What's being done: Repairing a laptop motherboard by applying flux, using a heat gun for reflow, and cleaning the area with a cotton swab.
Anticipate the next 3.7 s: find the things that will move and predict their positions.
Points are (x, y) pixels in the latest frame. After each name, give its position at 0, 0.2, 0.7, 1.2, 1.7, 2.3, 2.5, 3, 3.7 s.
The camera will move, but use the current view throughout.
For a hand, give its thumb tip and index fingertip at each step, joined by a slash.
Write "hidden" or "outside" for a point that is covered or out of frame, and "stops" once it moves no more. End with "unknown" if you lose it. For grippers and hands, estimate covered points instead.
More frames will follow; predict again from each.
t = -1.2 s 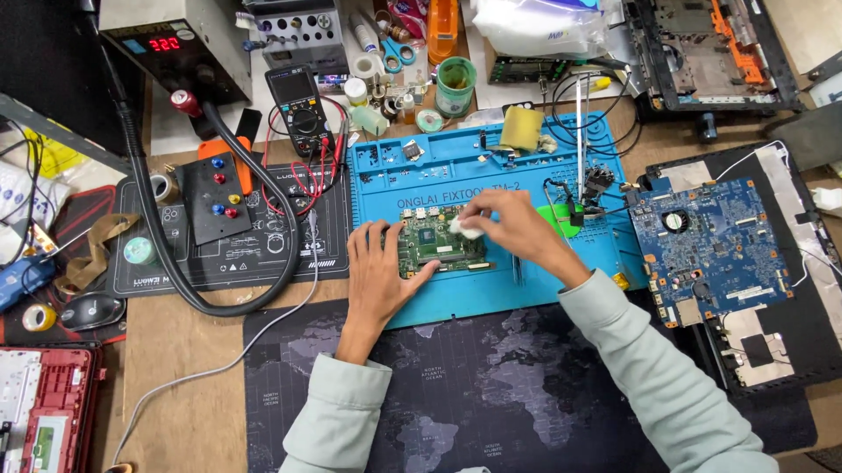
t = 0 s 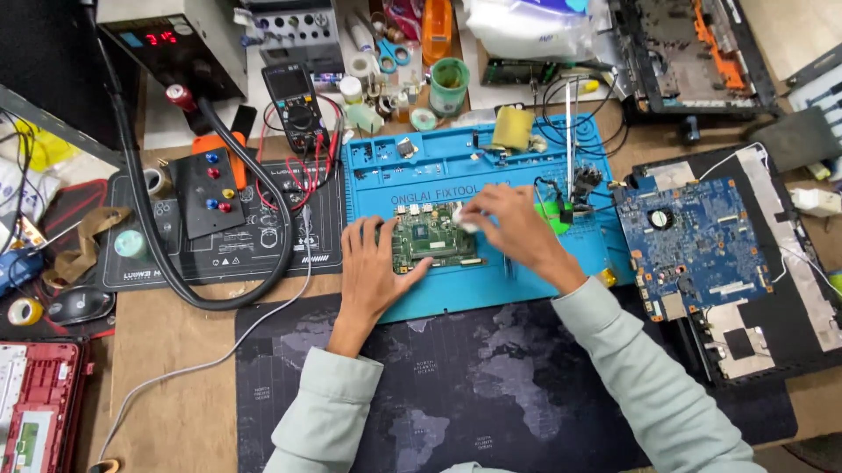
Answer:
white cotton wad: (464, 218) (495, 203) (465, 226) (467, 221) (451, 225) (449, 214) (440, 220) (450, 207) (477, 188)
right hand: (463, 218)/(470, 221) (493, 200)/(495, 202) (465, 226)/(472, 231) (469, 222)/(472, 222) (450, 222)/(454, 226) (444, 212)/(445, 214) (437, 213)/(442, 216) (448, 200)/(449, 201) (478, 190)/(466, 175)

